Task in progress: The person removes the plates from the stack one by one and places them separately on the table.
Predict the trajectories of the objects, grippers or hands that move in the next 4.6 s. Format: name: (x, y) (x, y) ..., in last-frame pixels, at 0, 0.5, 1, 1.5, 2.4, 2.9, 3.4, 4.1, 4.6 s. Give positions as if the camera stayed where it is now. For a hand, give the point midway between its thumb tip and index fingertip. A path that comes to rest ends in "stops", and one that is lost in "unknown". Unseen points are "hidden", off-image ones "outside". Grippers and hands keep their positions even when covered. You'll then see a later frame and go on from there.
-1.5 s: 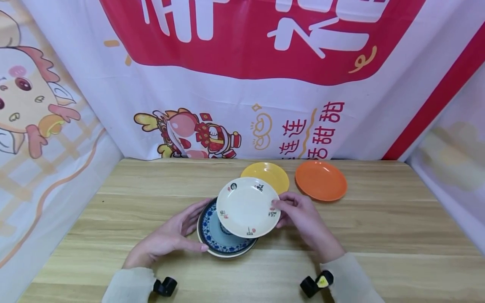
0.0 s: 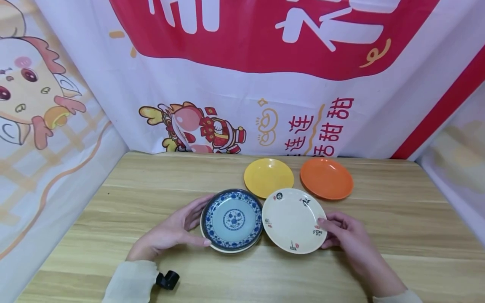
cream plate with printed characters: (294, 221) (308, 228) stops
right hand: (313, 219) (325, 226) (327, 228) (328, 229) (326, 231) (328, 229) (329, 228) (336, 221) (316, 209)

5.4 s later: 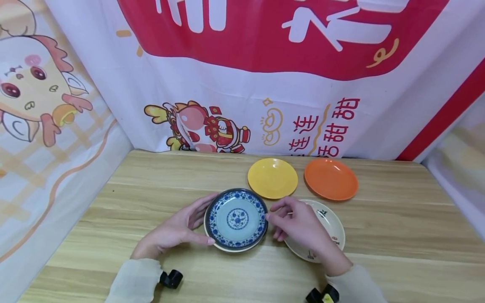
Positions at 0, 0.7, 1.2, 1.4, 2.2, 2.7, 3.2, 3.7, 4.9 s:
blue floral patterned plate: (237, 219) (238, 219) (237, 219) (238, 218) (238, 219) (239, 218) (243, 219) (247, 218) (247, 218)

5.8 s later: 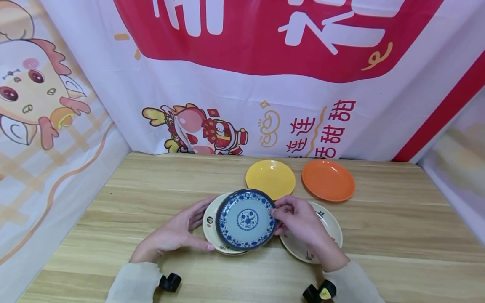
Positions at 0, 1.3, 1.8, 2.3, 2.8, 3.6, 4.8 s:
blue floral patterned plate: (247, 219) (251, 215) (260, 211) (277, 215) (304, 219) (350, 226) (384, 238)
right hand: (268, 207) (272, 204) (282, 203) (301, 208) (327, 218) (375, 228) (416, 251)

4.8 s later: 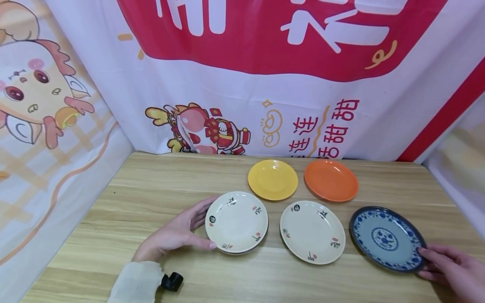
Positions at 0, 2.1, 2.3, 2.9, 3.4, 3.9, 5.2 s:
right hand: (421, 252) (425, 236) (421, 223) (344, 206) (293, 209) (272, 212) (261, 218)

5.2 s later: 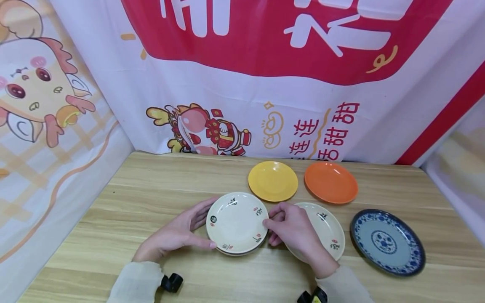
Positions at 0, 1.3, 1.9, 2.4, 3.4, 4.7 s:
cream plate with printed characters: (237, 222) (239, 222) (242, 222) (242, 221) (250, 216) (275, 201)
right hand: (261, 219) (262, 217) (264, 216) (265, 214) (273, 208) (298, 201)

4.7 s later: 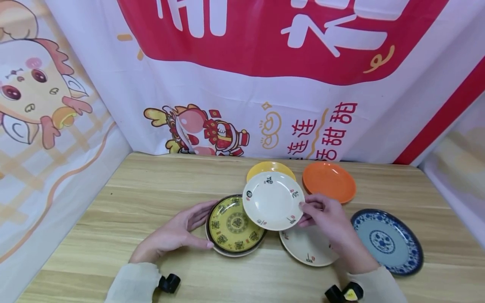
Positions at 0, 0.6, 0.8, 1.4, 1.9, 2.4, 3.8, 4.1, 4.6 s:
cream plate with printed characters: (274, 201) (291, 193) (294, 192) (305, 185) (313, 183) (331, 179) (391, 189) (391, 191) (393, 192)
right hand: (296, 202) (313, 198) (315, 197) (326, 194) (334, 193) (349, 190) (415, 205) (414, 208) (409, 210)

